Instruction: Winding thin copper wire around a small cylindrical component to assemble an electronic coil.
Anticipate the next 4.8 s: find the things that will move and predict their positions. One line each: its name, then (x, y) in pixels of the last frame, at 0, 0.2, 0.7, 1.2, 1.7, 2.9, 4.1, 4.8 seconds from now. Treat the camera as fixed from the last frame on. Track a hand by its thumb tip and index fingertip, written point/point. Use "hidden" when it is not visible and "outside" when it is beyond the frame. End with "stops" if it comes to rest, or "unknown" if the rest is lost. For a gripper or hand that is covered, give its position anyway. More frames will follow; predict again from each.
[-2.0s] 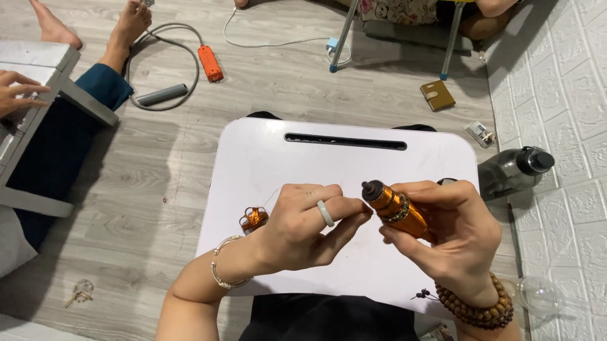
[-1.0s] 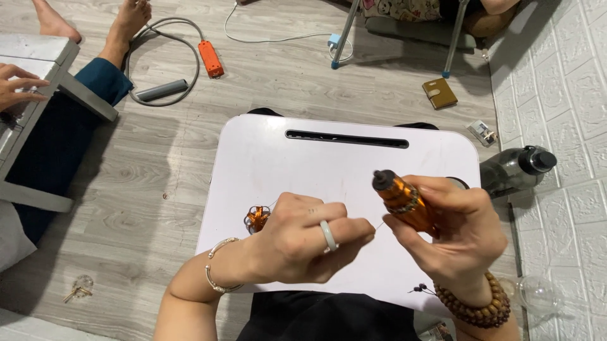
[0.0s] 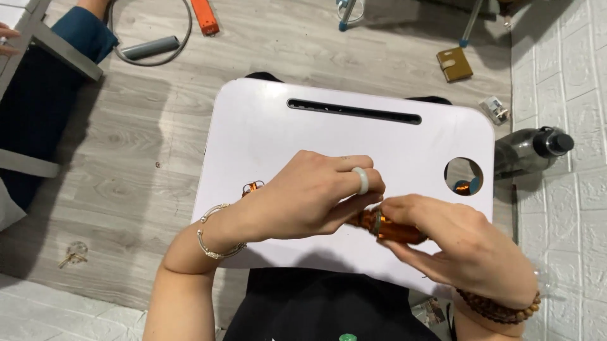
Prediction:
copper-wound cylindrical component with black tip: (387, 226) (399, 204) (418, 189) (416, 182) (391, 209) (426, 201) (426, 190) (397, 195)
thin copper wire strand: (379, 204) (382, 200) (390, 191) (383, 176) (378, 179) (382, 183) hidden hidden
left hand: (372, 199)/(366, 198) (369, 188)/(373, 187) (378, 194)/(378, 194) (376, 181)/(378, 178) (373, 173)/(371, 175) (374, 187)/(373, 189) (378, 201)/(379, 198) (371, 185)/(369, 179)
right hand: (389, 246)/(390, 214) (395, 222)/(400, 185) (400, 209)/(436, 176) (410, 210)/(432, 172) (390, 233)/(386, 200) (428, 227)/(433, 181) (421, 216)/(437, 172) (388, 207)/(394, 177)

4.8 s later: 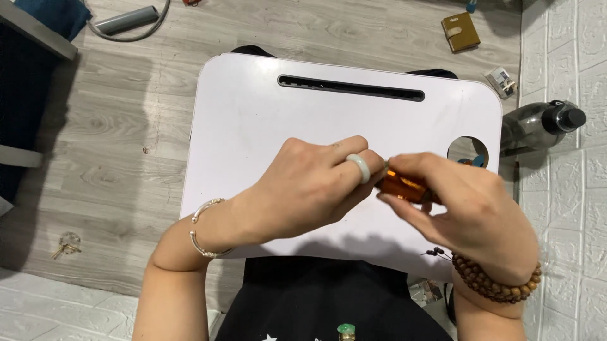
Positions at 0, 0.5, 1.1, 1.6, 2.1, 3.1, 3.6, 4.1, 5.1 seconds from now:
copper-wound cylindrical component with black tip: (398, 184) (415, 158) (423, 167) (425, 178) (448, 163) (492, 129) (468, 105) (395, 180) (399, 136)
thin copper wire strand: hidden (392, 167) (389, 164) (385, 165) (405, 167) (401, 141) (399, 167) (326, 106) (378, 145)
left hand: (371, 174)/(368, 167) (372, 177)/(379, 175) (375, 170)/(381, 167) (379, 170)/(381, 169) (377, 175)/(379, 176) (342, 145)/(344, 146) (338, 216)/(324, 224) (270, 22)/(276, 26) (372, 165)/(361, 169)
right hand: (389, 196)/(395, 165) (397, 174)/(436, 138) (410, 193)/(446, 151) (421, 206)/(441, 161) (432, 190)/(473, 147) (469, 155)/(523, 119) (444, 112)/(472, 66) (395, 207)/(385, 153) (392, 154)/(402, 117)

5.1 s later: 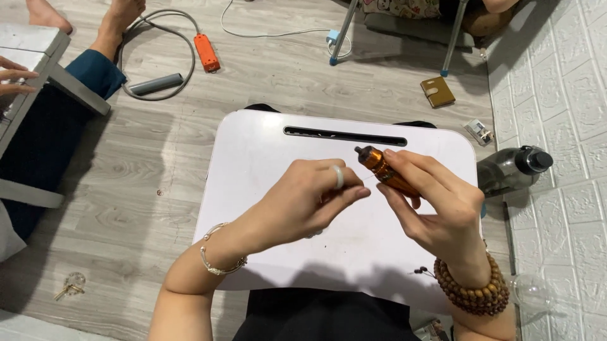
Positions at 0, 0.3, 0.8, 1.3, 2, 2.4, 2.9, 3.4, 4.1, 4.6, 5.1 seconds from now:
copper-wound cylindrical component with black tip: (387, 170) (369, 197) (401, 175) (394, 183) (394, 183) (389, 188) (423, 205) (455, 139) (388, 166) (403, 183) (392, 211)
thin copper wire strand: (369, 178) (342, 156) (367, 140) (379, 196) (380, 199) (383, 222) (367, 181) (357, 179) (380, 181) (368, 191) (339, 186)
left hand: (365, 195)/(355, 199) (338, 136)/(335, 140) (372, 203)/(366, 157) (371, 204)/(371, 197) (373, 209)/(368, 211) (381, 231)/(360, 240) (344, 159)/(330, 167) (283, 224)/(276, 227) (372, 184)/(370, 179) (347, 193)/(345, 192) (306, 155)/(298, 158)
right hand: (382, 186)/(387, 155) (366, 213)/(360, 185) (392, 191)/(401, 155) (386, 197)/(399, 167) (384, 195)/(400, 166) (377, 198)/(400, 173) (402, 214)/(426, 184) (442, 141)/(460, 112) (383, 169)/(387, 147) (385, 188)/(406, 165) (383, 228)/(388, 199)

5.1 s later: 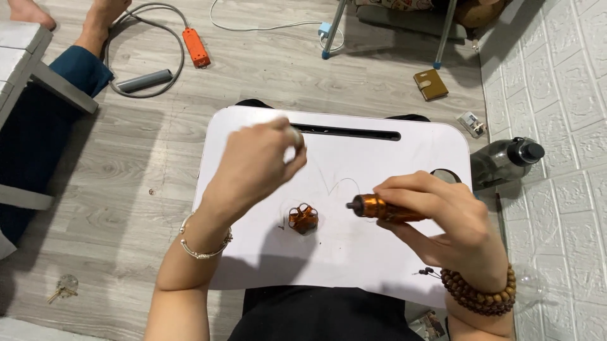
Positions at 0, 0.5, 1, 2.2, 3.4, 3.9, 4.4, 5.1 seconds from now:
copper-wound cylindrical component with black tip: (387, 208) (396, 185) (401, 187) (385, 188) (390, 195) (391, 208) (382, 189) (383, 191)
thin copper wire strand: (334, 184) (323, 163) (372, 190) (341, 185) hidden hidden (342, 198) (353, 157)
left hand: (301, 153)/(292, 156) (345, 186)/(341, 175) (379, 210)/(350, 172) (358, 200)/(356, 170) (367, 222)/(377, 177) (352, 219)/(376, 196) (328, 186)/(343, 175) (334, 153)/(325, 157)
right hand: (378, 225)/(382, 196) (384, 197)/(395, 168) (385, 203)/(400, 165) (378, 202)/(382, 175) (378, 207)/(370, 181) (381, 226)/(372, 191) (379, 205)/(375, 174) (379, 208)/(377, 175)

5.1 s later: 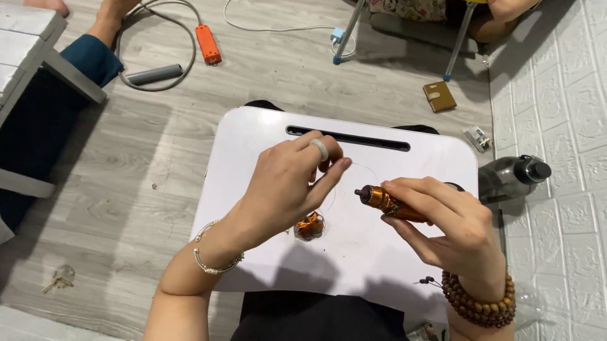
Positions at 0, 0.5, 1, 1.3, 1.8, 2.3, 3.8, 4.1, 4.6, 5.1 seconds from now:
copper-wound cylindrical component with black tip: (393, 204) (401, 201) (388, 197) (410, 208) (405, 195) (402, 198) (411, 200) (405, 201) (400, 198) (403, 204)
thin copper wire strand: (364, 168) (258, 191) (293, 260) (367, 181) (256, 167) (255, 169) (385, 201) (257, 197) (380, 215) (260, 195)
left hand: (346, 162)/(335, 165) (373, 206)/(366, 180) (364, 180)/(363, 183) (353, 180)/(347, 178) (385, 207)/(381, 180) (383, 213)/(384, 159) (385, 221)/(388, 177) (384, 222)/(374, 214) (372, 217)/(363, 220) (369, 200)/(374, 203)
right hand: (387, 220)/(388, 187) (390, 214)/(402, 183) (381, 210)/(384, 182) (395, 218)/(412, 185) (387, 204)/(409, 175) (385, 211)/(407, 182) (394, 215)/(414, 178) (394, 212)/(414, 181) (384, 210)/(405, 179) (393, 224)/(403, 182)

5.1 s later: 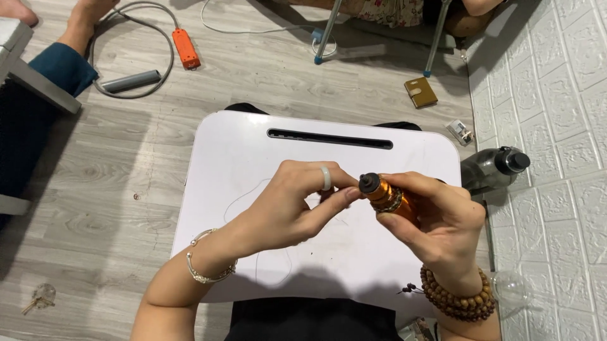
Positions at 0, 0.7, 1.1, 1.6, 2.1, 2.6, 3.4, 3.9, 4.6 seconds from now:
copper-wound cylindrical component with black tip: (390, 199) (396, 204) (397, 205) (381, 210) (398, 199) (388, 198) (371, 229) (388, 188) (372, 192)
thin copper wire strand: (242, 197) (242, 205) (237, 203) (336, 163) (369, 199) (268, 279) (350, 203) (364, 195) (318, 172)
left hand: (354, 197)/(359, 200) (361, 196)/(368, 198) (360, 197)/(365, 194) (357, 199)/(352, 194) (358, 207)/(356, 208) (345, 182)/(344, 176) (338, 190)/(340, 189) (359, 202)/(360, 203) (357, 221)/(357, 218)
right hand: (380, 219)/(388, 176) (413, 200)/(378, 184) (412, 201)/(385, 177) (361, 218)/(370, 183) (374, 206)/(401, 176) (369, 210)/(387, 174) (360, 247)/(363, 211) (374, 200)/(391, 174) (369, 193)/(373, 191)

